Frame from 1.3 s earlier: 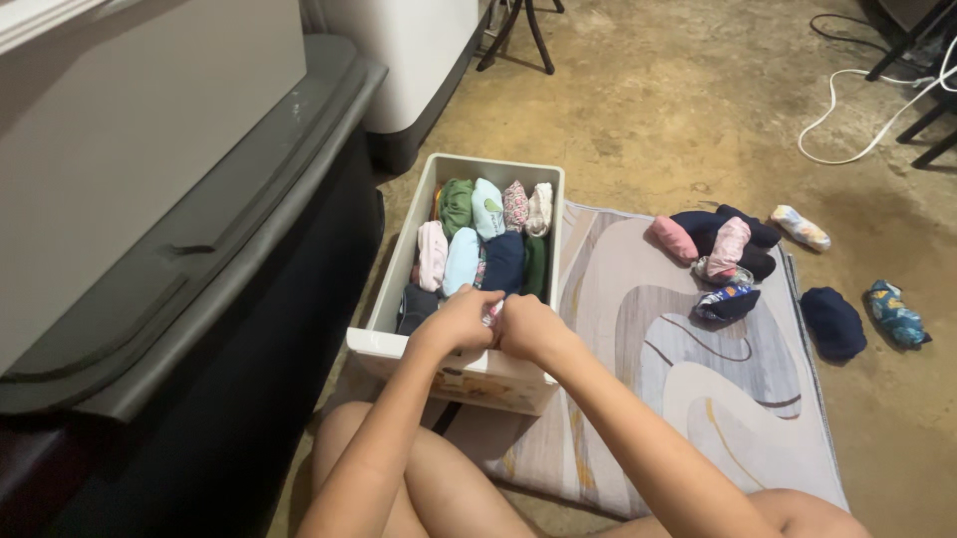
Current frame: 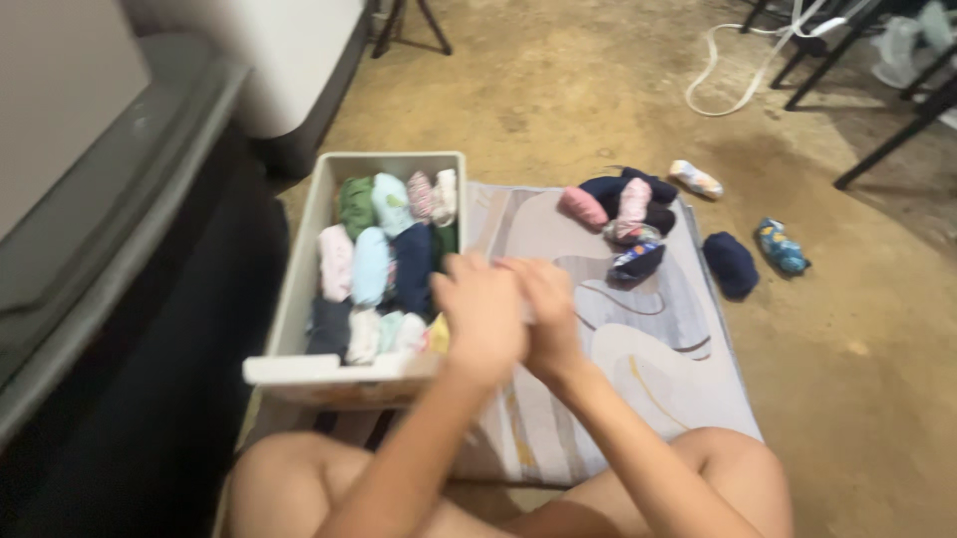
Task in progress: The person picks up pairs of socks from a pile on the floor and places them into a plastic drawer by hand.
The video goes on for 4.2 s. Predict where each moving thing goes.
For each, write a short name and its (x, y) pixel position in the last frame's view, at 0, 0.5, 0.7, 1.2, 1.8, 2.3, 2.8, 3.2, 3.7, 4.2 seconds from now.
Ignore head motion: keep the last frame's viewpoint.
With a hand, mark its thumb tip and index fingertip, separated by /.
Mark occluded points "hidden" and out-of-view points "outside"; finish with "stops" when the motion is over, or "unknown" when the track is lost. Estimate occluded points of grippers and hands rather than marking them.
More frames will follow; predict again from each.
navy sock roll with colorful print: (637, 265) (641, 254) (638, 260) (646, 305) (483, 255) hidden hidden hidden hidden hidden
large plain navy sock roll: (730, 263) (730, 263) (719, 255) (712, 280) (535, 270) (355, 307) (351, 325) (356, 326) (358, 329) (351, 323)
left hand: (499, 304)/(492, 285) (647, 287)/(639, 245) (650, 284)/(637, 246) (650, 325)/(640, 294) (486, 285)/(456, 229) (334, 327)/(318, 257) (340, 301)/(342, 298) (338, 307)/(339, 299) stops
right hand: (498, 309)/(505, 267) (711, 285)/(714, 260) (703, 282)/(719, 246) (697, 287)/(722, 277) (538, 271)/(563, 263) (356, 319)/(381, 296) (371, 354)/(357, 315) (374, 354)/(373, 321) (366, 331)/(369, 308) (363, 353)/(359, 316)

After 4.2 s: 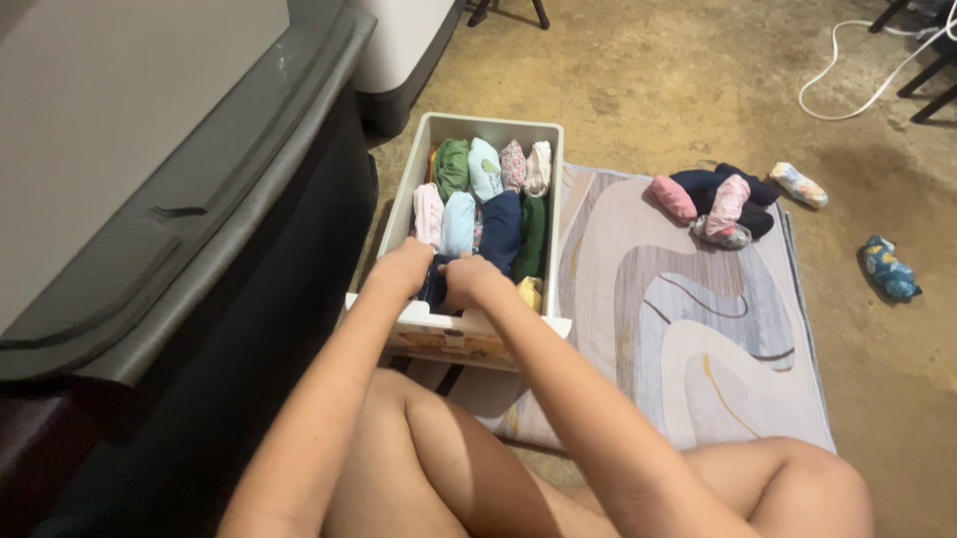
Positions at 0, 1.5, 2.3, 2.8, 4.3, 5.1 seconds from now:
large plain navy sock roll: (437, 284) (467, 284) stops
solid pink sock roll: (671, 197) (662, 211) (624, 247) (516, 131) (523, 162) (490, 176)
pale pink patterned sock roll: (727, 205) (742, 213) (664, 250) (545, 138) (543, 163) (513, 184)
left hand: (424, 268)/(422, 266) (676, 227)/(668, 204) (637, 269)/(642, 246) (529, 158)/(531, 117) (523, 176)/(529, 140) (724, 228)/(738, 218)
right hand: (443, 314)/(442, 279) (729, 231)/(755, 219) (656, 283)/(677, 228) (534, 160)/(547, 116) (528, 199)/(548, 150) (736, 260)/(738, 234)

